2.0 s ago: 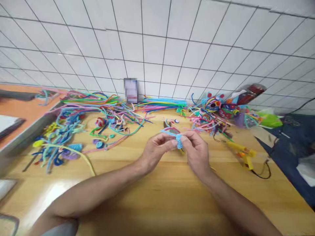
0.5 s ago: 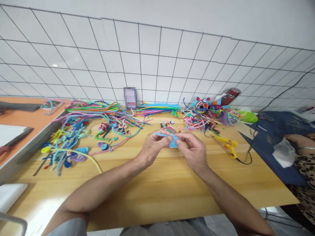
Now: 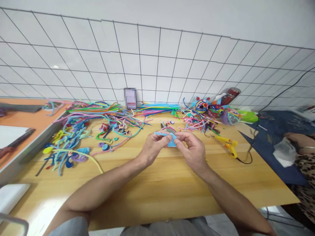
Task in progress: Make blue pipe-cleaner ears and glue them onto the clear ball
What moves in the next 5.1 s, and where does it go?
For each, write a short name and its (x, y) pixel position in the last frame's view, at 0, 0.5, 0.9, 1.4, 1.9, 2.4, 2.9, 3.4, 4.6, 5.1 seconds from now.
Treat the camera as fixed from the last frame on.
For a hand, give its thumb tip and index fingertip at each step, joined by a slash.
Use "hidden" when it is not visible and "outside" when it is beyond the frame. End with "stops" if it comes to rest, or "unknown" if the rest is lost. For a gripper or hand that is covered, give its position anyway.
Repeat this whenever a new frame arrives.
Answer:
left hand: (176, 136)/(172, 139) (172, 131)/(172, 135) (174, 132)/(173, 136) (174, 133)/(171, 136) (172, 134)/(171, 137) (174, 136)/(174, 138) (175, 139)/(173, 142) (173, 134)/(173, 136) stops
right hand: (174, 139)/(174, 136) (173, 135)/(169, 130) (173, 137)/(172, 136) (173, 135)/(172, 135) (174, 137)/(172, 136) (176, 136)/(175, 136) (168, 133)/(168, 136) (176, 136)/(172, 135) (176, 135)/(173, 134) (178, 133)/(178, 135)

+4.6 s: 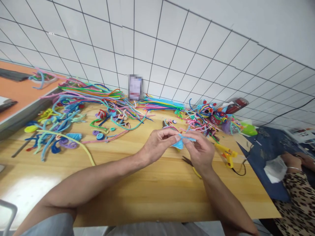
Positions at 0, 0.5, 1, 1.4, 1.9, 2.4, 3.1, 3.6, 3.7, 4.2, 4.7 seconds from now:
right hand: (183, 138)/(181, 136) (186, 136)/(185, 139) (183, 140)/(182, 139) (182, 139)/(182, 137) (183, 138)/(183, 136) (184, 140)/(179, 139) (182, 139)/(179, 140) (182, 137)/(181, 138) (182, 137)/(181, 139) (179, 141)/(179, 143) (183, 140)/(179, 141)

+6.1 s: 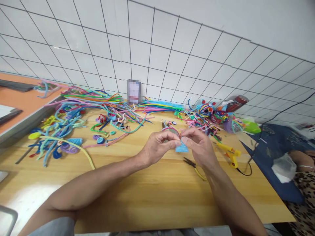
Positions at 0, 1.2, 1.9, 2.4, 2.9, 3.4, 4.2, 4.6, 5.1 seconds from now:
blue triangular pipe-cleaner ear: (182, 146) (175, 139) (182, 150) (185, 164) (143, 137) (147, 141) (165, 165) (172, 164) (168, 164)
left hand: (184, 142)/(179, 144) (179, 133)/(173, 136) (187, 144)/(175, 153) (196, 161)/(182, 163) (144, 131)/(139, 137) (146, 138)/(144, 140) (169, 162)/(160, 153) (176, 162)/(166, 153) (169, 155)/(162, 162)
right hand: (181, 138)/(182, 137) (176, 137)/(174, 138) (184, 151)/(184, 156) (186, 165)/(184, 166) (197, 166)/(196, 162) (190, 154)/(190, 153) (172, 171)/(170, 167) (178, 169)/(177, 174) (173, 169)/(171, 163)

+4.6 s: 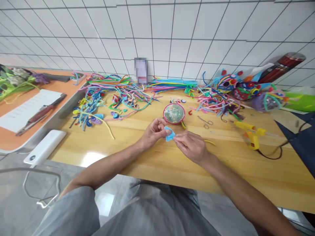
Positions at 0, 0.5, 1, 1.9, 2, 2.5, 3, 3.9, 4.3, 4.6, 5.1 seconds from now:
blue triangular pipe-cleaner ear: (170, 134) (169, 136) (169, 137) (168, 112) (166, 108) (171, 104) (167, 101) (164, 101) (165, 97) stops
left hand: (172, 131)/(167, 126) (168, 127)/(164, 135) (168, 129)/(164, 138) (166, 114)/(164, 119) (165, 104)/(163, 113) (169, 99)/(165, 108) (164, 97)/(161, 106) (162, 94)/(158, 107) (166, 99)/(163, 110) (165, 97)/(163, 112) (166, 101)/(163, 114)
right hand: (176, 139)/(173, 142) (174, 141)/(171, 136) (170, 140)/(169, 135) (167, 116)/(169, 122) (169, 106)/(168, 110) (174, 99)/(172, 102) (172, 102)/(171, 109) (167, 106)/(168, 99) (172, 103)/(167, 97) (172, 104)/(165, 100) (172, 105)/(166, 101)

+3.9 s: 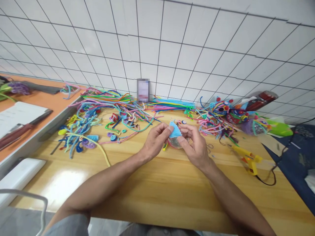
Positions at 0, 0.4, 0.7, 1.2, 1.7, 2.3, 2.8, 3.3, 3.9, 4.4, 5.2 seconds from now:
blue triangular pipe-cleaner ear: (175, 130) (177, 128) (178, 128) (178, 129) (178, 131) (178, 129) (178, 130) (158, 120) hidden hidden hidden
left hand: (175, 126)/(167, 136) (181, 133)/(174, 140) (180, 132)/(174, 143) (181, 136)/(175, 146) (181, 137)/(176, 149) (179, 135)/(175, 147) (179, 135)/(175, 146) (159, 122)/(155, 129) (159, 142)/(161, 131) (160, 145)/(161, 133) (160, 142)/(162, 132)
right hand: (177, 136)/(178, 128) (183, 134)/(180, 129) (183, 135)/(178, 132) (183, 136)/(179, 134) (184, 137)/(180, 135) (185, 136)/(184, 132) (186, 137)/(181, 137) (188, 138)/(188, 138) (186, 156)/(184, 156) (183, 158)/(180, 158) (182, 158)/(178, 158)

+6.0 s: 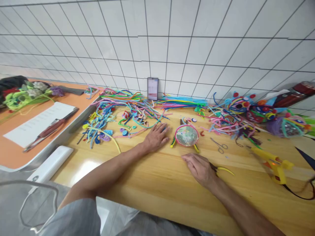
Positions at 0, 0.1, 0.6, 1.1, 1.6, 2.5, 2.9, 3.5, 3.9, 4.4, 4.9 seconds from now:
long light-blue pipe cleaner: hidden hidden hidden hidden hidden hidden (187, 98) (205, 99) (245, 89) (225, 115) (173, 95)
left hand: (167, 138)/(170, 128) (166, 136)/(168, 127) (167, 120)/(170, 115) (171, 112)/(173, 105) (171, 113)/(171, 106) (172, 114)/(171, 106) (172, 114)/(172, 106) (172, 114)/(171, 107) (172, 111)/(171, 106) (166, 93)/(168, 95) (207, 138)/(196, 145)
right hand: (189, 159)/(181, 158) (188, 159)/(181, 159) (186, 158)/(183, 159) (188, 156)/(183, 156) (211, 119)/(209, 118) (206, 102)/(206, 102) (207, 101)/(207, 100) (228, 95)/(227, 98) (290, 102)/(287, 105) (263, 166)/(260, 164) (203, 152)/(197, 149)

